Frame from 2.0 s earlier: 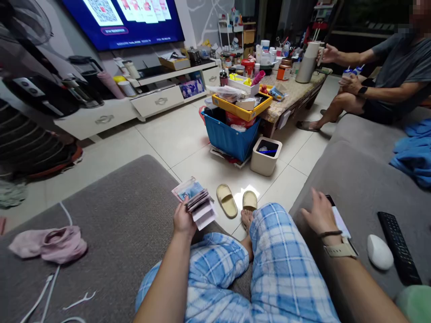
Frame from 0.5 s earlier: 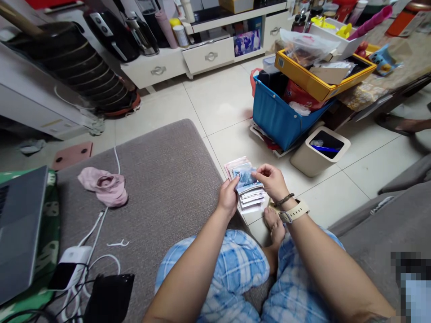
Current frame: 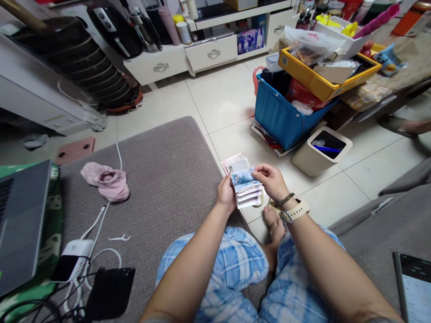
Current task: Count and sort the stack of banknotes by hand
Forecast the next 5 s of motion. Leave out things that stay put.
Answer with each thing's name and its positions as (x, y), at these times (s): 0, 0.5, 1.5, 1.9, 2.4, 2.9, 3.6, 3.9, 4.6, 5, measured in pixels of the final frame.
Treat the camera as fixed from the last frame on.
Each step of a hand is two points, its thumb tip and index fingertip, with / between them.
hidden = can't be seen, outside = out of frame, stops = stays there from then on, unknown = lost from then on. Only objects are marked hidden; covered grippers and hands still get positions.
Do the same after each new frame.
left hand: (236, 170)/(237, 173) (242, 173)/(241, 171) (235, 173)/(237, 173) (236, 174)/(235, 175) (243, 175)/(240, 173) (238, 170)/(239, 171) (237, 170)/(239, 172) (241, 172)/(240, 172) (237, 170)/(239, 171) (236, 172)/(238, 172)

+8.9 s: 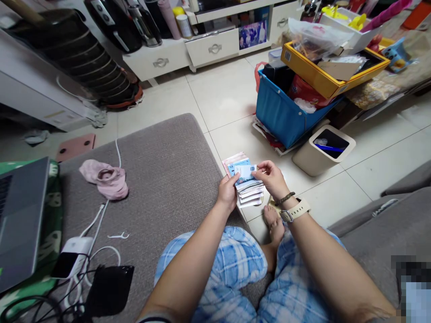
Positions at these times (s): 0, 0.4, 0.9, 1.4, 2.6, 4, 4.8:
left hand: (243, 172)/(240, 171) (240, 170)/(239, 172) (237, 169)/(239, 170) (238, 169)/(239, 172) (242, 173)/(242, 170) (242, 173)/(241, 171) (235, 169)/(237, 172)

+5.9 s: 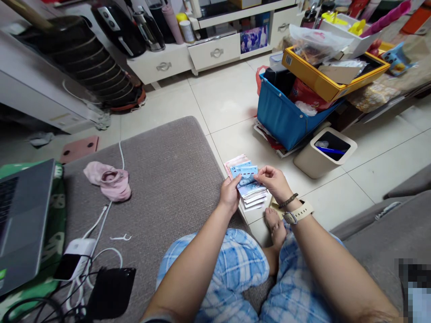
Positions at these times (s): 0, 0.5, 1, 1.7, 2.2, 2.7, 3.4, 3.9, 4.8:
stack of banknotes: (247, 183) (249, 187) (239, 218) (231, 216) (250, 216) (252, 219) (247, 219) (247, 216) (251, 220)
left hand: (244, 174)/(243, 173) (247, 181)/(245, 175) (234, 203)/(235, 198) (223, 199)/(225, 195) (245, 208)/(245, 201) (249, 212)/(249, 203) (241, 209)/(243, 203) (239, 205)/(240, 202) (245, 209)/(245, 202)
right hand: (252, 176)/(259, 177) (250, 180)/(259, 175) (246, 208)/(255, 208) (246, 219)/(249, 217) (253, 212)/(262, 197) (256, 212)/(266, 211) unknown

